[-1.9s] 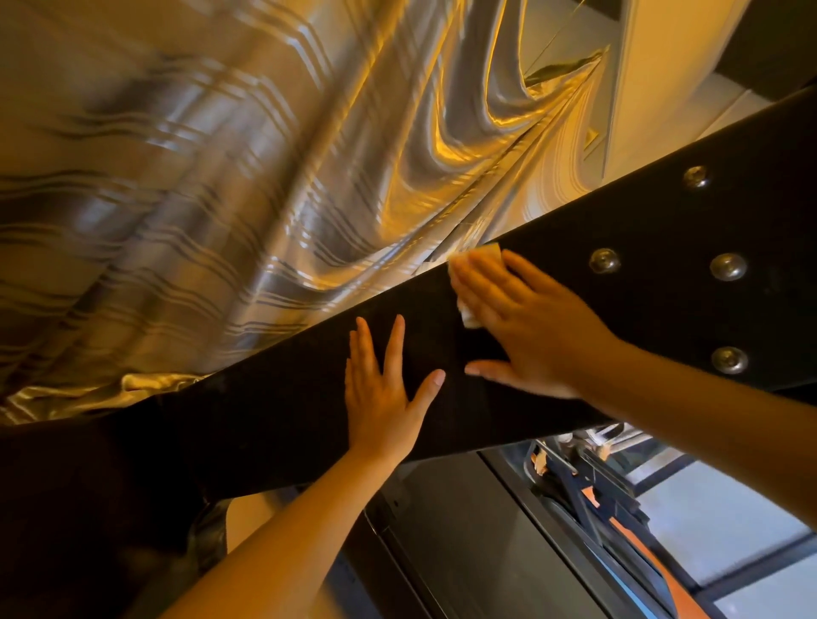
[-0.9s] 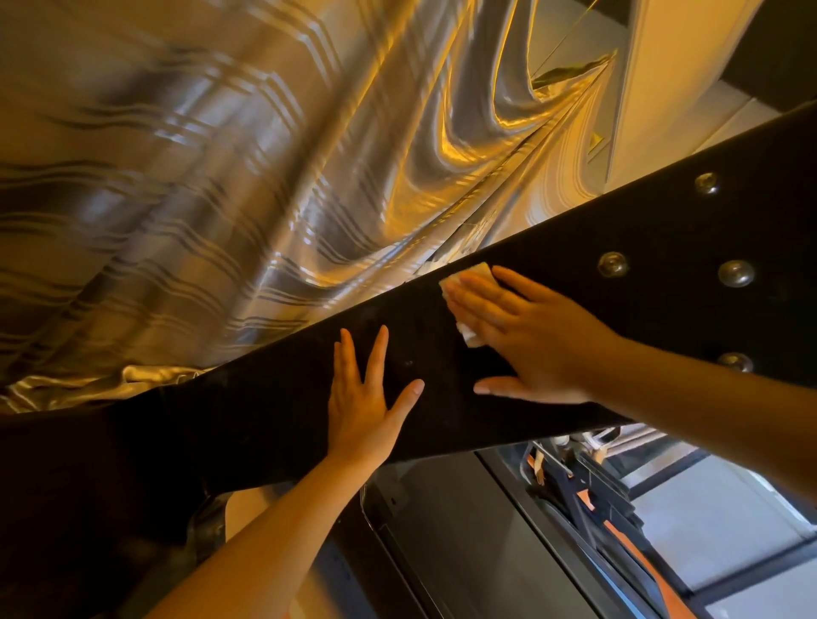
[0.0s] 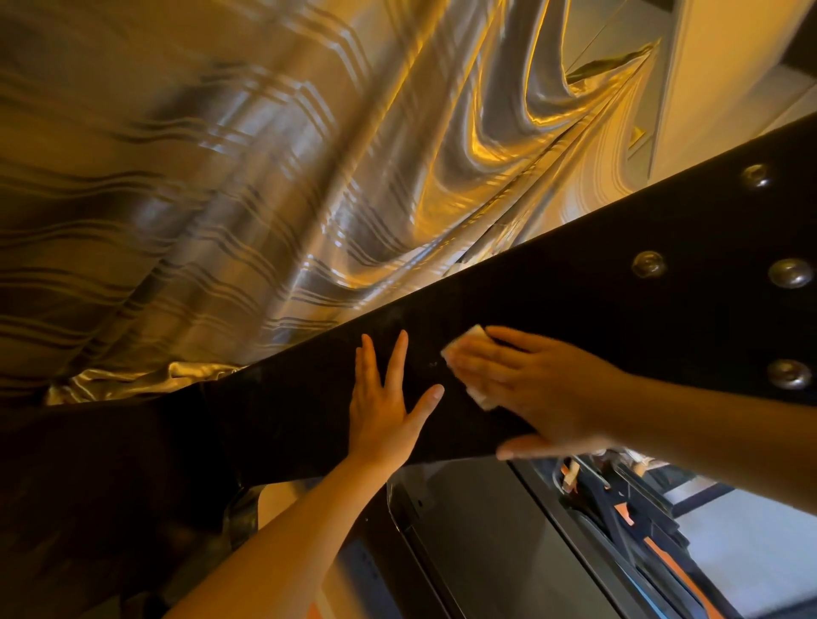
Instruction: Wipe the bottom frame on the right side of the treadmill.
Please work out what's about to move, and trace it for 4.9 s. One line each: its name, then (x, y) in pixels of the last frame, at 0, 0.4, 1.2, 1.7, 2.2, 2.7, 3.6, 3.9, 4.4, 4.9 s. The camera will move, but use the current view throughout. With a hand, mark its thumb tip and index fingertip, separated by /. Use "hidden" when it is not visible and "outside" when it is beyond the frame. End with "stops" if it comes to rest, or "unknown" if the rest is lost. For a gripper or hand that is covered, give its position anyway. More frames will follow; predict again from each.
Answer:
white cleaning wipe: (474, 364) (474, 330) (488, 354) (481, 420) (440, 329) (437, 361) (423, 334) (433, 385) (403, 344) (407, 348)
left hand: (444, 383)/(400, 331) (425, 386)/(383, 333) (421, 389)/(380, 337) (419, 392)/(380, 338) (419, 392)/(380, 339) (414, 398)/(374, 347) (393, 409)/(355, 362) (394, 409)/(354, 362) (394, 410)/(352, 365) (387, 417)/(346, 378)
right hand: (487, 444)/(466, 366) (478, 414)/(466, 331) (489, 432)/(477, 351) (516, 466)/(463, 416) (437, 353)/(415, 296) (436, 388)/(412, 326) (418, 359)/(403, 299) (433, 413)/(413, 350) (398, 371)/(385, 311) (403, 374)/(384, 316)

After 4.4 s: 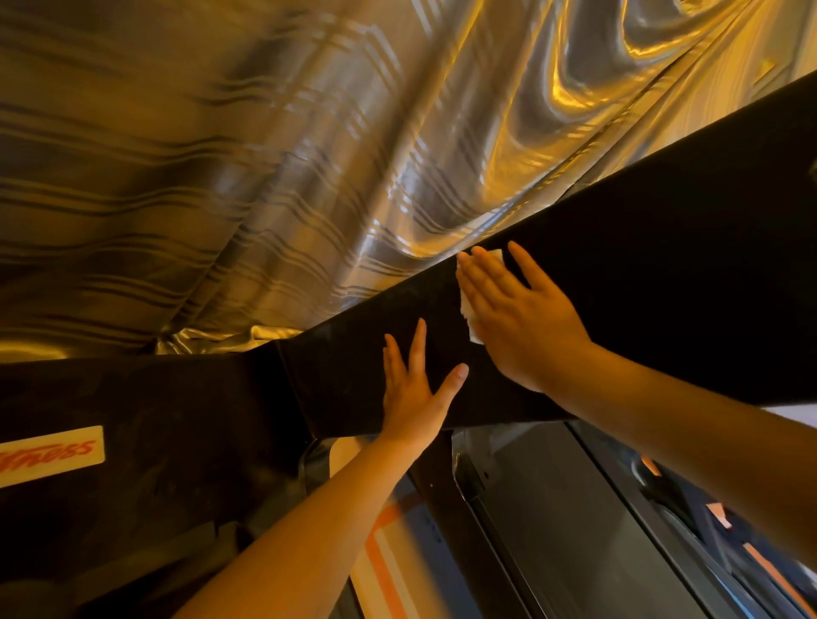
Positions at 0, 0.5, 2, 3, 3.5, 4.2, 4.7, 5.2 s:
white cleaning wipe: (479, 294) (482, 298) (492, 347) (491, 382) (454, 344) (430, 338) (420, 298) (433, 303)
left hand: (466, 368)/(421, 320) (458, 375)/(414, 334) (453, 380)/(411, 343) (446, 385)/(403, 346) (438, 393)/(397, 352) (427, 391)/(392, 353) stops
right hand: (472, 324)/(459, 256) (477, 327)/(458, 263) (490, 374)/(461, 313) (486, 407)/(460, 352) (451, 363)/(428, 308) (423, 359)/(404, 307) (412, 323)/(396, 272) (428, 327)/(410, 275)

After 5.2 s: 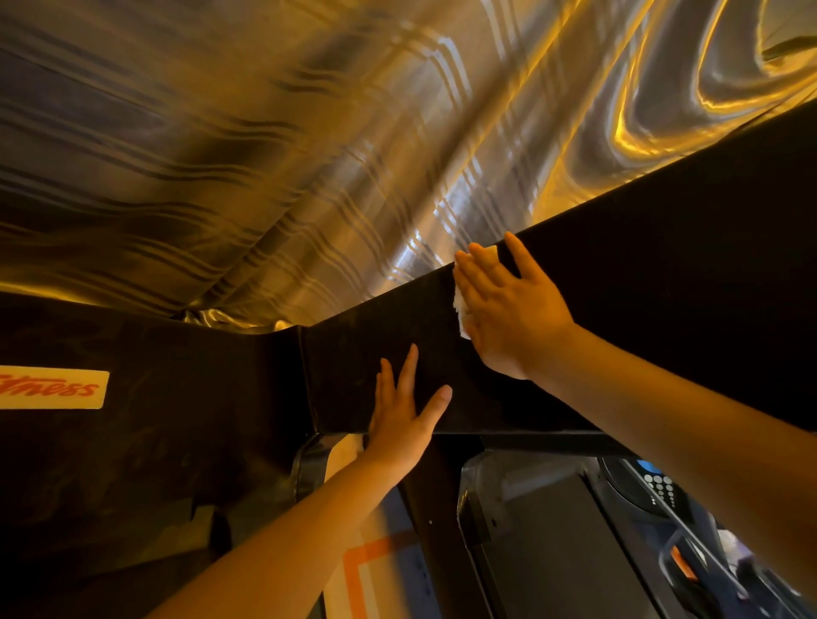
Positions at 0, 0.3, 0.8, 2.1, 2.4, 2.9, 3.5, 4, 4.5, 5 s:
white cleaning wipe: (471, 290) (451, 303) (450, 356) (434, 316) (444, 292) (456, 347) (438, 382) (408, 302) (411, 343) (407, 361)
left hand: (453, 387)/(415, 345) (449, 388)/(415, 343) (425, 383)/(401, 346) (418, 391)/(394, 345) (417, 391)/(393, 343) (417, 393)/(392, 343) (413, 397)/(383, 346) (401, 403)/(371, 346) (395, 412)/(366, 352) (391, 417)/(362, 357)
right hand: (462, 314)/(451, 256) (442, 329)/(431, 272) (439, 383)/(427, 319) (429, 338)/(416, 282) (433, 318)/(425, 262) (451, 372)/(442, 321) (435, 409)/(419, 347) (403, 324)/(394, 273) (408, 366)/(395, 311) (405, 385)/(391, 327)

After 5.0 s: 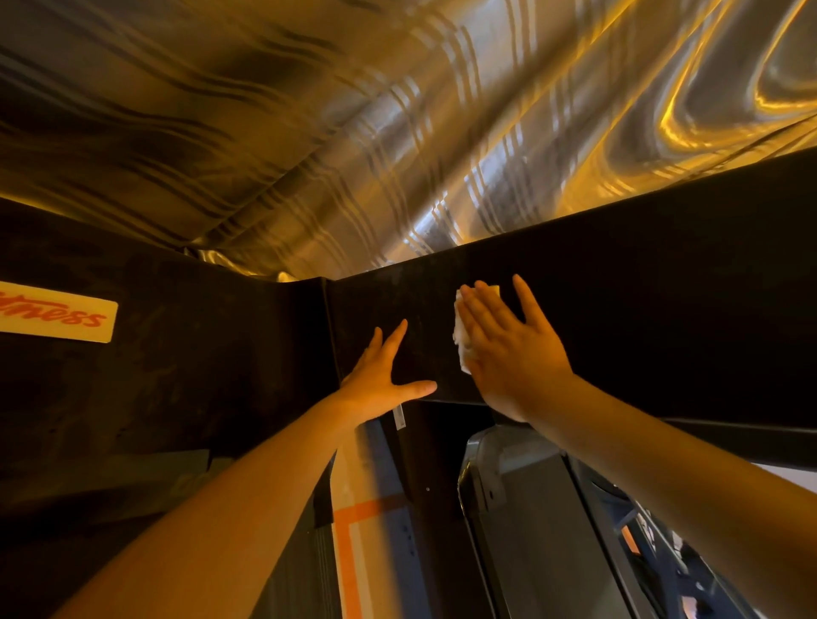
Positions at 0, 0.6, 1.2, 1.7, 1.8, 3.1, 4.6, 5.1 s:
white cleaning wipe: (471, 328) (464, 294) (453, 288) (454, 357) (451, 348) (427, 284) (416, 302) (416, 335)
left hand: (435, 385)/(404, 319) (430, 377)/(402, 322) (411, 344)/(394, 314) (412, 347)/(394, 314) (412, 347)/(394, 315) (413, 347)/(395, 315) (396, 347)/(377, 322) (391, 344)/(374, 314)
right hand: (465, 354)/(457, 289) (458, 316)/(451, 258) (445, 308)/(439, 252) (451, 381)/(440, 321) (447, 367)/(437, 309) (418, 305)/(414, 252) (410, 325)/(400, 274) (414, 361)/(400, 305)

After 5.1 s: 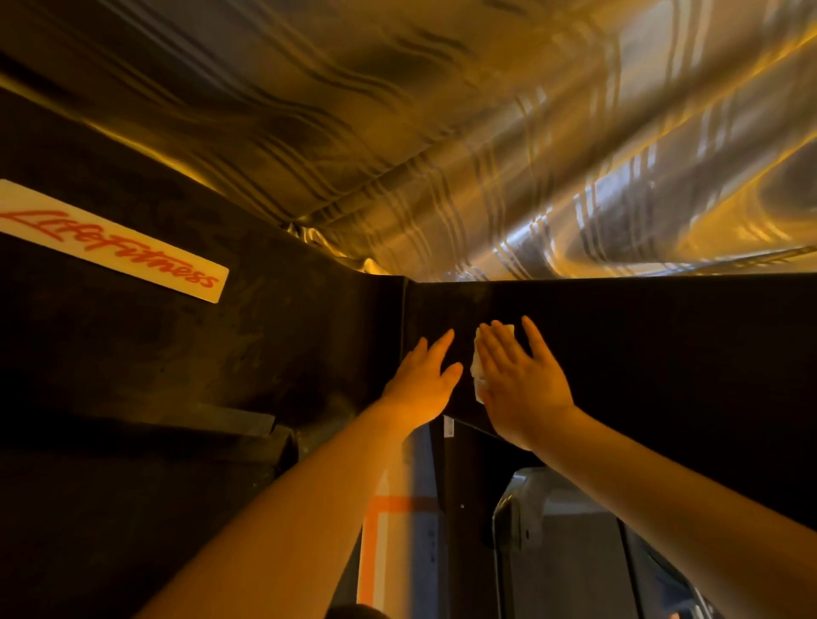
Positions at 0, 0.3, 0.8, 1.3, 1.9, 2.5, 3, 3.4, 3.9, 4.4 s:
white cleaning wipe: (486, 362) (485, 349) (478, 336) (469, 343) (467, 306) (461, 333) (460, 351) (446, 368) (446, 381) (432, 315)
left hand: (458, 363)/(448, 328) (420, 372)/(407, 341) (423, 365)/(396, 339) (425, 363)/(397, 339) (425, 365)/(398, 339) (426, 365)/(399, 339) (417, 371)/(399, 341) (412, 365)/(399, 340) (406, 368)/(397, 341) (376, 377)/(373, 345)
right hand: (478, 388)/(476, 328) (475, 370)/(474, 315) (469, 354)/(470, 300) (464, 361)/(462, 305) (457, 325)/(462, 274) (456, 351)/(456, 299) (453, 374)/(450, 319) (439, 387)/(436, 333) (443, 406)/(438, 348) (427, 332)/(427, 285)

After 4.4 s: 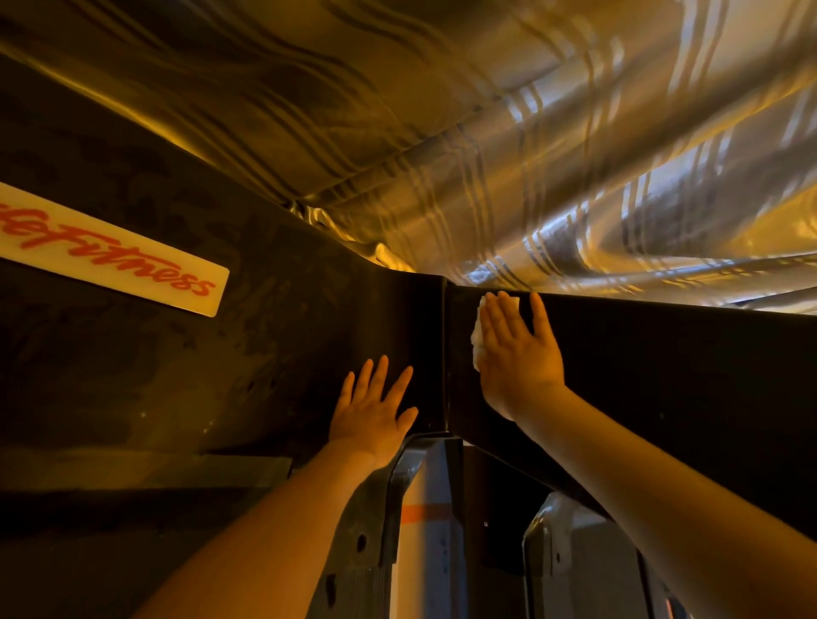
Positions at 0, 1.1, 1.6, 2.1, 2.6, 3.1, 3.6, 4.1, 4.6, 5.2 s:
white cleaning wipe: (489, 332) (470, 351) (464, 351) (454, 317) (451, 331) (450, 318) (453, 402) (454, 394) (453, 401) (412, 415)
left hand: (411, 402)/(405, 361) (417, 414)/(406, 364) (417, 414)/(406, 364) (418, 415)/(407, 365) (429, 417)/(409, 362) (418, 415)/(407, 363) (418, 415)/(407, 364) (418, 415)/(407, 363) (388, 403)/(385, 362) (377, 388)/(368, 348)
right hand: (482, 353)/(482, 294) (464, 374)/(463, 318) (458, 379)/(456, 320) (446, 343)/(448, 290) (451, 357)/(442, 307) (444, 345)/(443, 294) (443, 434)/(444, 373) (447, 421)/(444, 364) (452, 433)/(438, 385) (421, 415)/(419, 393)

